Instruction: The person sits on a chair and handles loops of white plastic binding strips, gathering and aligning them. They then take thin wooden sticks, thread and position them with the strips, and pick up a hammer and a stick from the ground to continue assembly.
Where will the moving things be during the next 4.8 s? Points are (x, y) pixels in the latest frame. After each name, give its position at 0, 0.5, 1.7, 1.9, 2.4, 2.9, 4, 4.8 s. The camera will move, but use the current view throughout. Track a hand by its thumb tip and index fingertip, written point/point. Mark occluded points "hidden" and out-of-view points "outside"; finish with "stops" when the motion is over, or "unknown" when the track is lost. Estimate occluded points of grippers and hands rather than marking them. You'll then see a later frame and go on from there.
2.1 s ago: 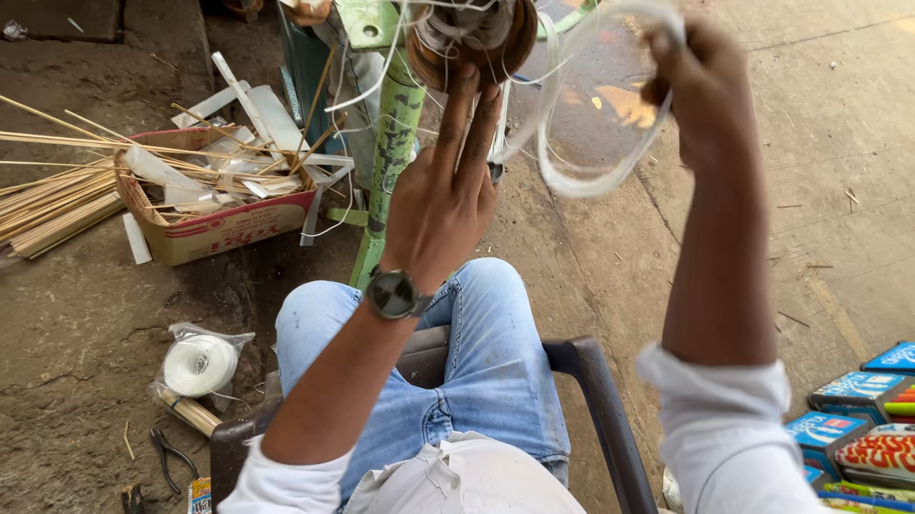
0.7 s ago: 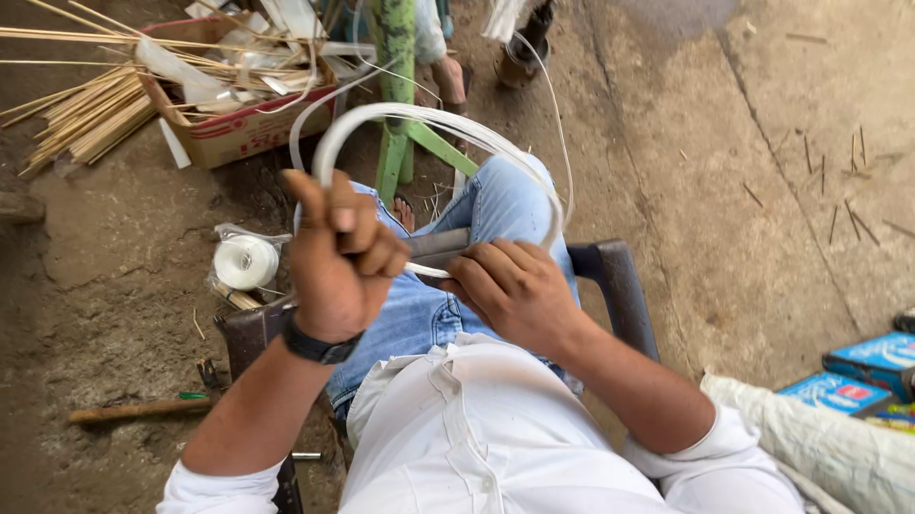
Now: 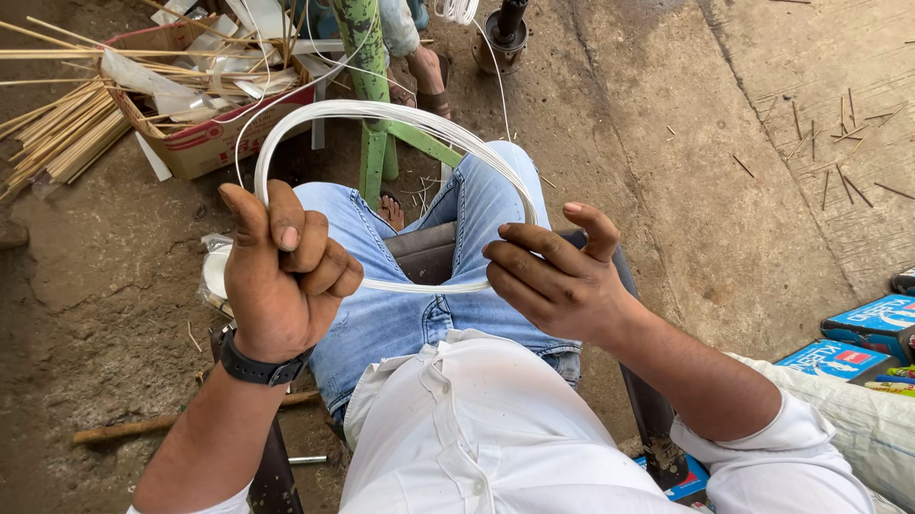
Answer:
coil of white wire strips: (400, 114) (400, 171) (376, 135) (374, 137) (386, 95) (413, 108) (405, 85) (440, 90)
left hand: (223, 198)/(286, 246) (254, 183)/(327, 240) (336, 178)/(390, 168) (329, 190)/(390, 112) (279, 181)/(336, 56) (314, 179)/(381, 71) (282, 131)/(342, 35) (366, 131)/(408, 43)
right hand: (492, 266)/(498, 274) (505, 277)/(485, 264) (426, 131)/(410, 104) (431, 123)/(412, 100) (483, 187)/(473, 134) (487, 145)/(475, 136) (459, 239)/(504, 125) (429, 225)/(439, 212)

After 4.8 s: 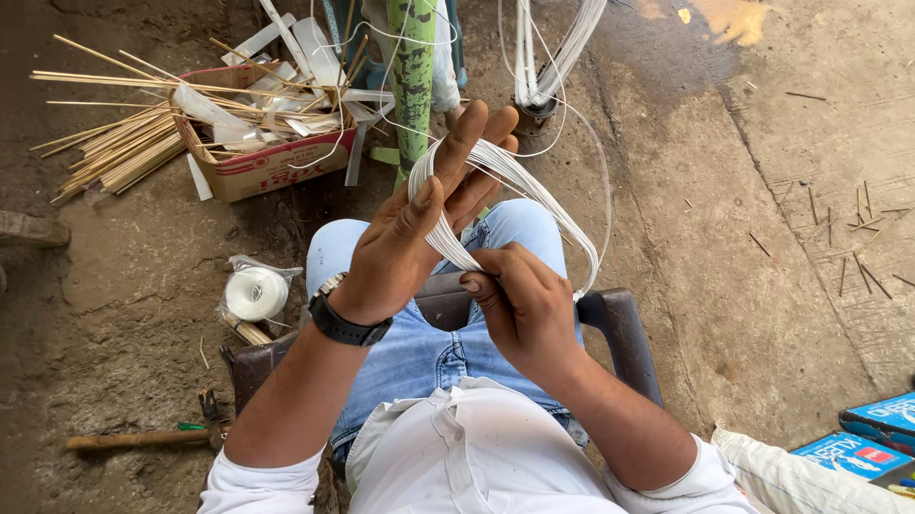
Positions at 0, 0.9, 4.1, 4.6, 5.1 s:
coil of white wire strips: (493, 160) (479, 167) (440, 162) (432, 147) (444, 138)
left hand: (431, 193)/(472, 121) (418, 201)/(463, 125) (409, 158)/(440, 111) (391, 154)/(434, 106) (394, 153)/(433, 93)
right hand: (465, 275)/(474, 264) (515, 194)/(520, 198) unknown

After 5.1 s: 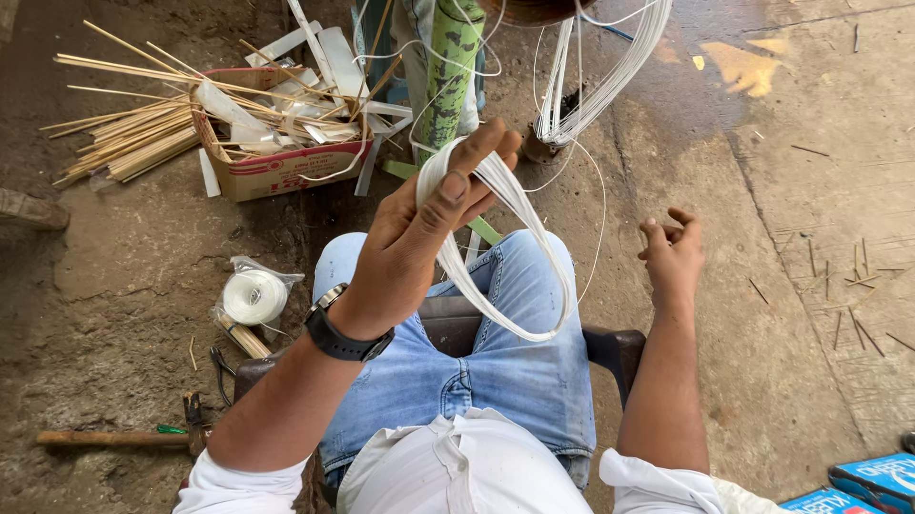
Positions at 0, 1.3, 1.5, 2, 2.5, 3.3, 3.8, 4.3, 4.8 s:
coil of white wire strips: (497, 177) (515, 192) (516, 191) (517, 189) (518, 191) stops
right hand: (651, 226)/(669, 217) (614, 225)/(624, 216) (614, 223)/(622, 216) (614, 223)/(621, 217) (609, 225)/(617, 217) (608, 226)/(616, 215) stops

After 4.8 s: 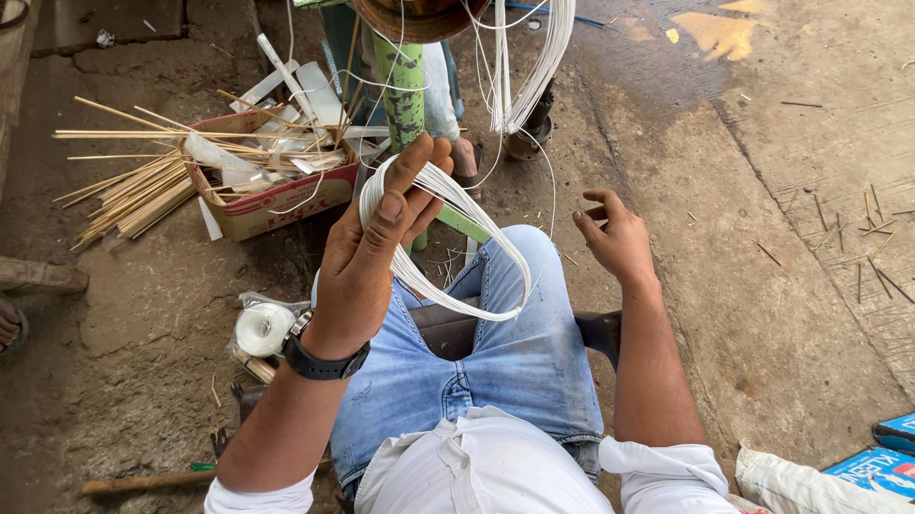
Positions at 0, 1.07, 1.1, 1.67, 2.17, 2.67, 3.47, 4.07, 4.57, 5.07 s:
coil of white wire strips: (453, 194) (450, 193) (449, 192) (451, 194) (450, 192) (451, 192) (471, 161) (451, 196) (451, 149) (490, 110)
left hand: (387, 204)/(419, 144) (389, 204)/(420, 144) (389, 204)/(420, 145) (389, 205)/(422, 146) (390, 205)/(423, 146) (392, 205)/(424, 145) (400, 164)/(446, 105) (371, 190)/(441, 146) (392, 148)/(441, 85) (425, 68)/(505, 60)
right hand: (576, 215)/(588, 195) (572, 217)/(582, 201) (572, 216)/(581, 201) (572, 218)/(580, 205) (571, 219)/(580, 205) (570, 219)/(579, 206) (482, 224)/(505, 153) (522, 175)/(539, 175) (448, 275)/(492, 165) (503, 230)/(521, 150)

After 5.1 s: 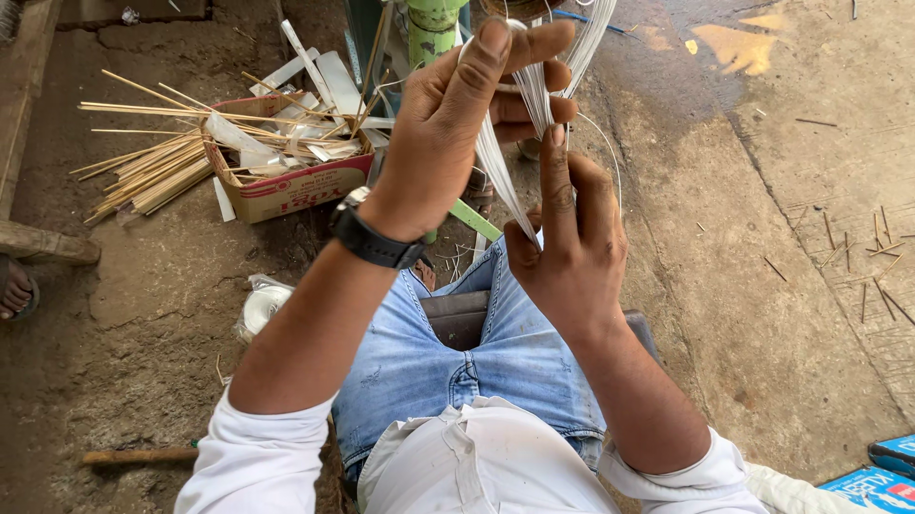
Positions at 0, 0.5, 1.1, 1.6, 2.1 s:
coil of white wire strips: (532, 97) (558, 67) (581, 41) (564, 37) (519, 121)
left hand: (481, 49)/(553, 48) (503, 13)/outside outside (509, 2)/outside outside/(540, 16)
right hand: (529, 219)/(558, 139) (561, 161)/(584, 101) (615, 111)/(608, 66) (618, 118)/(596, 59) (614, 110)/(600, 48)

